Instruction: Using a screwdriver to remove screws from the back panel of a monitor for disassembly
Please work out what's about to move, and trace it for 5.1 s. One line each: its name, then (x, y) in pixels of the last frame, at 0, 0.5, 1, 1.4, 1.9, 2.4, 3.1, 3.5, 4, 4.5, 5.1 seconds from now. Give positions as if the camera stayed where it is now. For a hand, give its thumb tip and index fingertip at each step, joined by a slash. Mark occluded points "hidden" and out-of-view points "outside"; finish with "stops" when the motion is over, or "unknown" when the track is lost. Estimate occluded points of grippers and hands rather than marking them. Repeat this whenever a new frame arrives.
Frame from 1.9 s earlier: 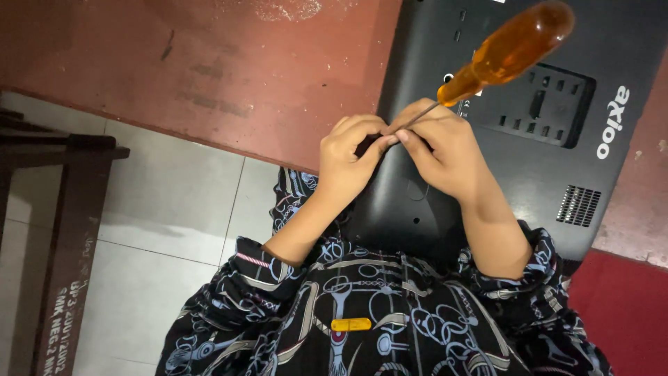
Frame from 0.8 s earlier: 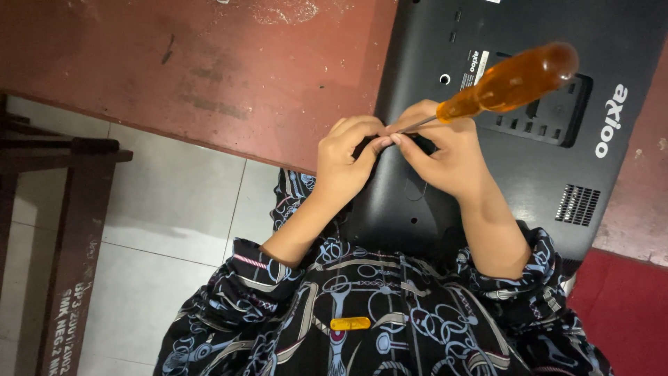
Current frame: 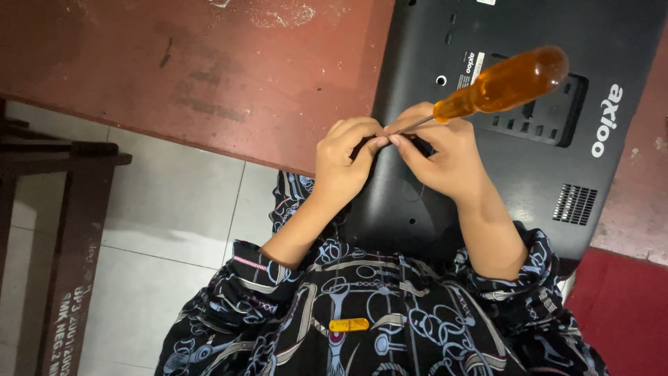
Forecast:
orange-handled screwdriver: (485, 92) (481, 86) (475, 77) (476, 78) (473, 75) (468, 71) (459, 65) (461, 73) (460, 79) (456, 74) (460, 79)

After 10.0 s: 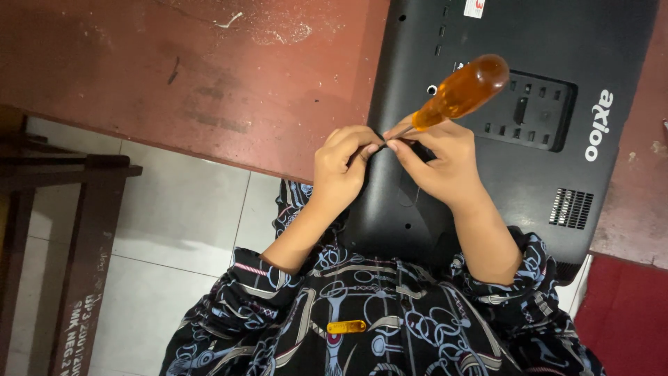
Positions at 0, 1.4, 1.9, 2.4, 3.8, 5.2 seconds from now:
orange-handled screwdriver: (451, 99) (456, 108) (452, 101) (448, 101) (449, 97) (456, 125)

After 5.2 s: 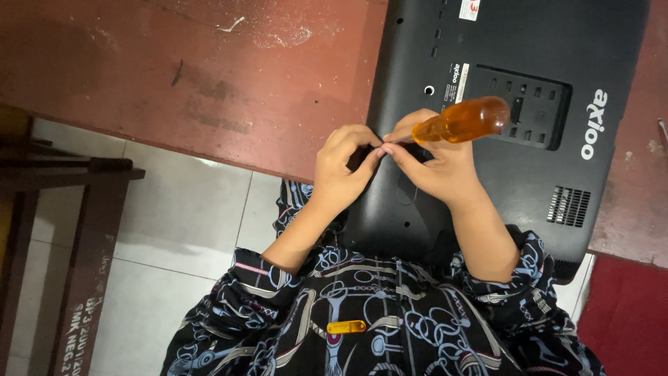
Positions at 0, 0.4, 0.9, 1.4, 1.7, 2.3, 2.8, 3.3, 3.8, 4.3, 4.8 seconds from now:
orange-handled screwdriver: (452, 124) (464, 122) (465, 121) (460, 120) (458, 120) (461, 133) (457, 119) (467, 110) (469, 121) (469, 131) (472, 145)
left hand: (384, 147)/(381, 143) (383, 147)/(383, 144) (383, 150)/(384, 145) (378, 149)/(383, 146) (378, 149)/(381, 140) (383, 150)/(381, 146) (380, 149)/(382, 145) (349, 143)/(358, 124) (383, 154)/(379, 140) (384, 148)/(380, 144) (382, 148)/(384, 148)
right hand: (386, 142)/(387, 141) (387, 143)/(384, 142) (393, 142)/(385, 138) (391, 141)/(383, 142) (389, 142)/(384, 144) (384, 148)/(379, 144) (387, 143)/(381, 145) (387, 139)/(385, 142) (384, 140)/(388, 146) (382, 141)/(393, 150) (378, 146)/(404, 155)

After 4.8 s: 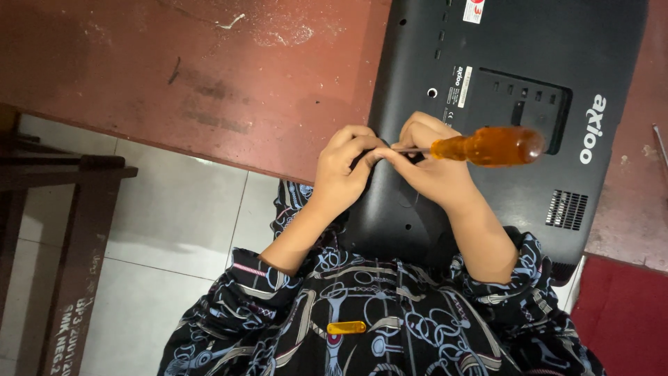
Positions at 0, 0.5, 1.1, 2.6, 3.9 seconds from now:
orange-handled screwdriver: (475, 147) (470, 125) (449, 135) (423, 146) (430, 152)
right hand: (381, 147)/(407, 156) (387, 143)/(381, 144) (378, 147)/(385, 150) (455, 140)/(414, 142) (497, 182)/(417, 188)

